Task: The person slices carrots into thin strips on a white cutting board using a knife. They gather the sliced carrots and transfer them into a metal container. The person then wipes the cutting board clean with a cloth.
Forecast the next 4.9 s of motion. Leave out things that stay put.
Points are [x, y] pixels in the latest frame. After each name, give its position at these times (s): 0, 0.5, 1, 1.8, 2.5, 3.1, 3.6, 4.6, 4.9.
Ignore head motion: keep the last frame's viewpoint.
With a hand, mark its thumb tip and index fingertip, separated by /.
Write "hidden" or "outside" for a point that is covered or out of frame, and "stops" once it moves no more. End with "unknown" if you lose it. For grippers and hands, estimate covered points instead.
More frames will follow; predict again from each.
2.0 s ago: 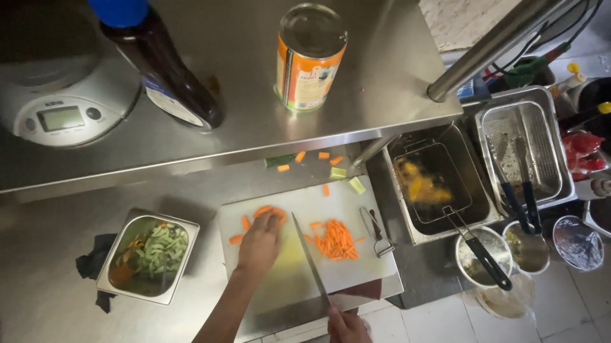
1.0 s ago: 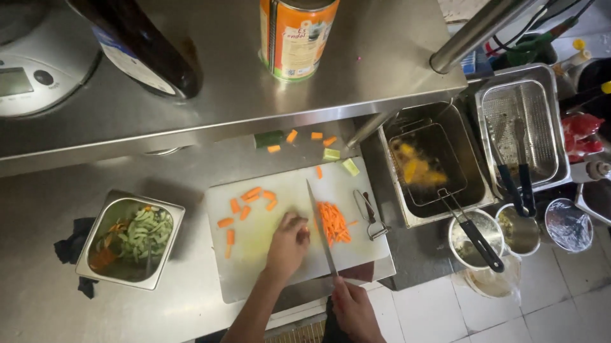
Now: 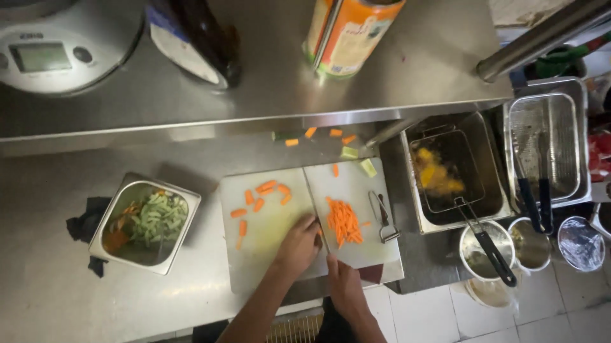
chef's knife: [318, 217] [313, 207] [313, 206] [310, 200] [312, 202] [318, 217] [332, 217] [331, 224] [328, 227]
left hand: [320, 240]/[320, 231] [320, 246]/[320, 234] [318, 239]/[316, 241] [318, 241]/[317, 243] [317, 239]/[319, 235] [289, 216]/[288, 210] [284, 197]/[283, 195] [316, 237]/[318, 236] [320, 245]/[319, 237]
right hand: [331, 258]/[335, 277] [325, 247]/[325, 268] [326, 244]/[327, 266] [325, 234]/[325, 257] [325, 237]/[322, 251] [331, 259]/[327, 275] [340, 258]/[335, 273] [339, 261]/[339, 288] [338, 264]/[340, 291]

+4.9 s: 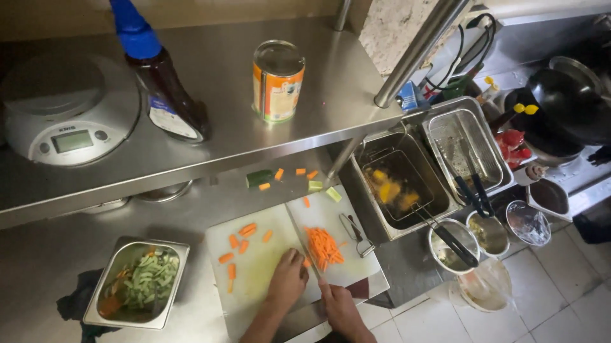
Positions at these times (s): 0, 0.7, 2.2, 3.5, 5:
chef's knife: [305, 248] [297, 240] [292, 242] [289, 244] [302, 246]
left hand: [304, 270]/[302, 262] [304, 271]/[309, 258] [303, 270]/[305, 264] [302, 269]/[304, 267] [244, 238]/[246, 231]
right hand: [320, 278]/[327, 304] [313, 270]/[322, 293] [308, 270]/[316, 291] [309, 271]/[317, 299] [319, 279]/[323, 300]

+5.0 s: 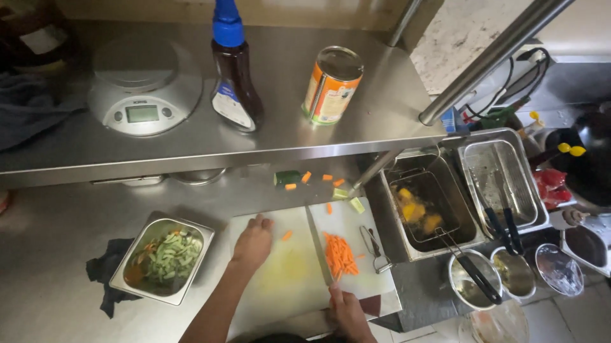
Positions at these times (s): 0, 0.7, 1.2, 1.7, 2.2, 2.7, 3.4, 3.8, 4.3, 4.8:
chef's knife: [321, 250] [331, 245] [336, 245] [326, 250] [329, 248] [333, 245] [329, 252] [322, 247] [316, 249] [314, 241]
carrot piece: hidden [309, 267] [309, 225] [309, 185] stops
left hand: [265, 233]/[267, 226] [308, 273]/[307, 254] [313, 226]/[310, 211] [289, 234]/[290, 232] [280, 247]/[288, 233] [280, 236]/[286, 228] [311, 272]/[308, 259] [317, 273]/[318, 265] [318, 272]/[320, 267] [316, 272]/[318, 271]
right hand: [333, 286]/[334, 308] [341, 285]/[341, 299] [345, 286]/[346, 298] [331, 303]/[332, 297] [341, 285]/[334, 301] [344, 283]/[345, 298] [343, 293]/[344, 310] [336, 283]/[340, 308] [328, 285]/[328, 300] [323, 275]/[324, 300]

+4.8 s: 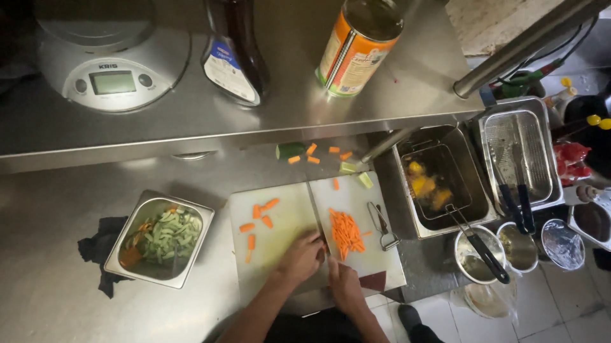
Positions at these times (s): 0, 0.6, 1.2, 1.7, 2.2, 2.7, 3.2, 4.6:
chef's knife: [320, 221] [316, 206] [317, 213] [317, 234] [335, 224] [335, 225] [330, 223] [316, 207]
carrot piece: [256, 212] [256, 212] [256, 212] [278, 218] [300, 224] [322, 231] [326, 229] hidden
left hand: [321, 252]/[323, 251] [320, 253]/[327, 244] [323, 253]/[323, 248] [274, 223]/[279, 208] [265, 235]/[256, 225] [314, 243]/[324, 229] [319, 241]/[324, 228] [318, 242]/[324, 227]
right hand: [330, 257]/[330, 281] [329, 246]/[323, 262] [330, 251]/[328, 272] [332, 279]/[328, 285] [346, 258]/[345, 283] [342, 274]/[340, 271] [341, 255]/[340, 280] [330, 239]/[329, 265]

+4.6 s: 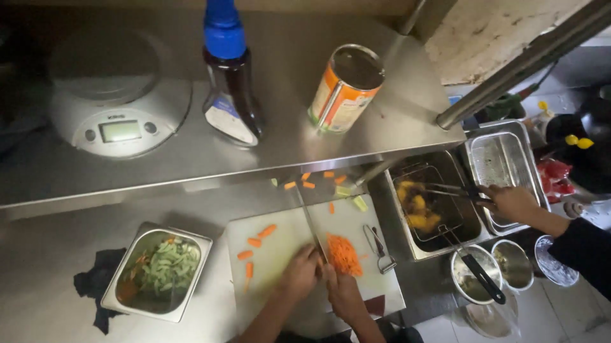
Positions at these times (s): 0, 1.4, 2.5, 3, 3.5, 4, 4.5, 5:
chef's knife: [312, 231] [310, 235] [309, 228] [317, 242] [327, 243] [329, 242] [319, 243] [312, 230]
carrot piece: [267, 230] [267, 230] [267, 230] [267, 219] [292, 239] [319, 260] stops
left hand: [315, 264]/[321, 249] [313, 267]/[318, 254] [315, 268]/[323, 253] [268, 229]/[270, 221] [269, 232]/[272, 222] [316, 268]/[316, 256] stops
right hand: [327, 263]/[326, 289] [328, 269]/[334, 295] [325, 257]/[332, 283] [332, 275]/[335, 300] [339, 274]/[337, 301] [339, 279]/[340, 304] [330, 275]/[332, 302] [324, 273]/[326, 281]

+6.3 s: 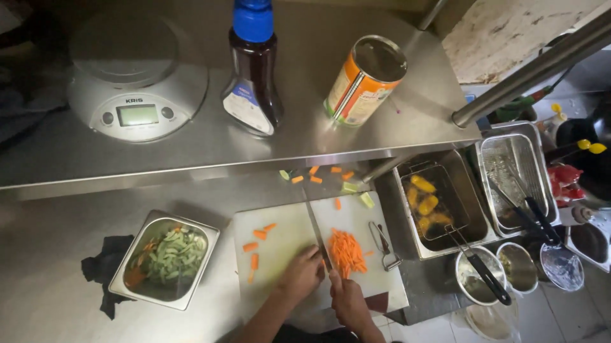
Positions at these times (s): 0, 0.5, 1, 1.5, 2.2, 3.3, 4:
chef's knife: [318, 234] [324, 223] [333, 242] [328, 244] [337, 243] [331, 250] [320, 251]
carrot piece: [260, 234] [260, 234] hidden hidden [331, 251] [318, 261] [321, 265]
left hand: [321, 264]/[323, 256] [320, 266]/[320, 265] [265, 237]/[262, 229] [253, 235]/[255, 233] [321, 277]/[330, 266] [321, 271]/[314, 255] [318, 272]/[323, 255]
right hand: [333, 274]/[334, 298] [339, 258]/[339, 284] [345, 291]/[339, 282] [342, 279]/[345, 306] [347, 278]/[349, 306] [346, 292]/[348, 318] [334, 287]/[344, 313]

